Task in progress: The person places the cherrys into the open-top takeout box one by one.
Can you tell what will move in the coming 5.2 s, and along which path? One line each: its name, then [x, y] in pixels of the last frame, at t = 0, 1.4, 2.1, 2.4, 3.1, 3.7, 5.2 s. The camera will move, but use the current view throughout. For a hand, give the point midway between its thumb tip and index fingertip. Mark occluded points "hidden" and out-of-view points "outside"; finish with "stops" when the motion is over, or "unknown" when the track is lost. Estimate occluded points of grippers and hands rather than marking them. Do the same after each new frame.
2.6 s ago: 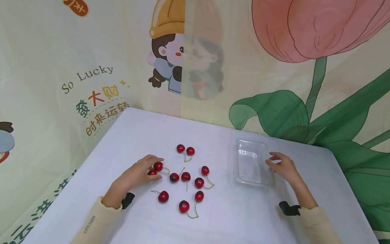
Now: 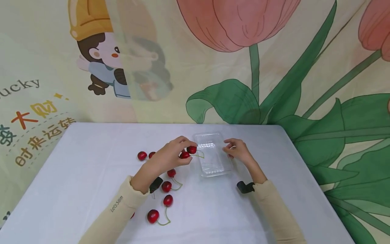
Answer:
pair of red cherries with joined stems: [188, 152] [214, 165] [212, 164] [208, 166] stops
single red cherry: [132, 216] [132, 216] [132, 216] [132, 216] [132, 216] [132, 216] [124, 206]
left hand: [192, 154] [216, 168] [215, 166] [212, 162] [168, 162] [131, 183] [122, 210]

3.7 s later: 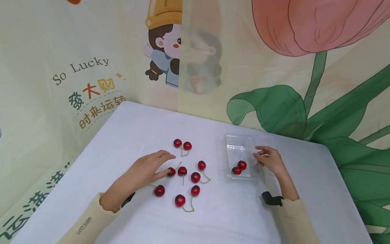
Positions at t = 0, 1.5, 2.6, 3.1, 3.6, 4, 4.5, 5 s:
single red cherry: [159, 190] [159, 185] [208, 158] [234, 160] [239, 159] [237, 160] [236, 161] [236, 163]
left hand: [170, 166] [158, 187] [209, 160] [235, 163] [239, 162] [238, 162] stops

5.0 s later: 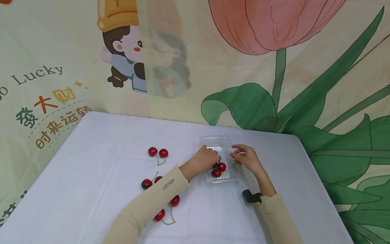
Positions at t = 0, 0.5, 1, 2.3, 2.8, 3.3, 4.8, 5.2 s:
single dark red cherry: [146, 184] [146, 184] [146, 184] [146, 184] [146, 184] [146, 183] [160, 164] [176, 162]
left hand: [214, 164] [215, 167] [211, 159] [158, 170] [147, 182] [146, 186] [160, 167] [175, 166]

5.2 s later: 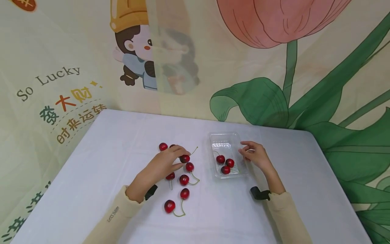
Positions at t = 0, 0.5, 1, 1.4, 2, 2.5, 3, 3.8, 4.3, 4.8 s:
single dark red cherry: [185, 159] [205, 159] [217, 160] [221, 161] [223, 163] [224, 164] [224, 164] [221, 164] stops
left hand: [184, 162] [205, 161] [218, 163] [222, 164] [223, 166] [224, 166] [224, 166] [221, 165] [214, 166] [194, 160]

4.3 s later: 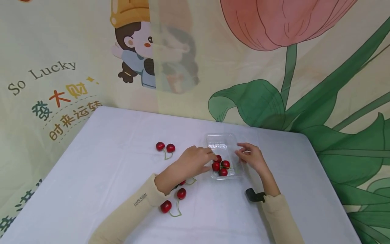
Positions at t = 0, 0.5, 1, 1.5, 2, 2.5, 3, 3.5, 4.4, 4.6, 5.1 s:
pair of red cherries with joined stems: [166, 147] [166, 147] [166, 147] [166, 147] [166, 148] [166, 148] [170, 149] [179, 150] [203, 146] [211, 145] [220, 149]
left hand: [212, 166] [192, 159] [170, 147] [160, 148] [161, 149] [160, 148] [164, 151] [173, 153] [198, 150] [205, 149] [215, 151]

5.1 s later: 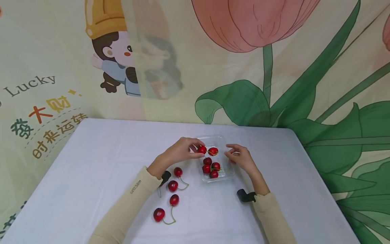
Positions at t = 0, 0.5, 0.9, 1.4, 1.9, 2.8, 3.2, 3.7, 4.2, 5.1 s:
left hand: [203, 153] [210, 155] [210, 154] [208, 155] [206, 155] [200, 153] [198, 156] [186, 162] [166, 173] [156, 187]

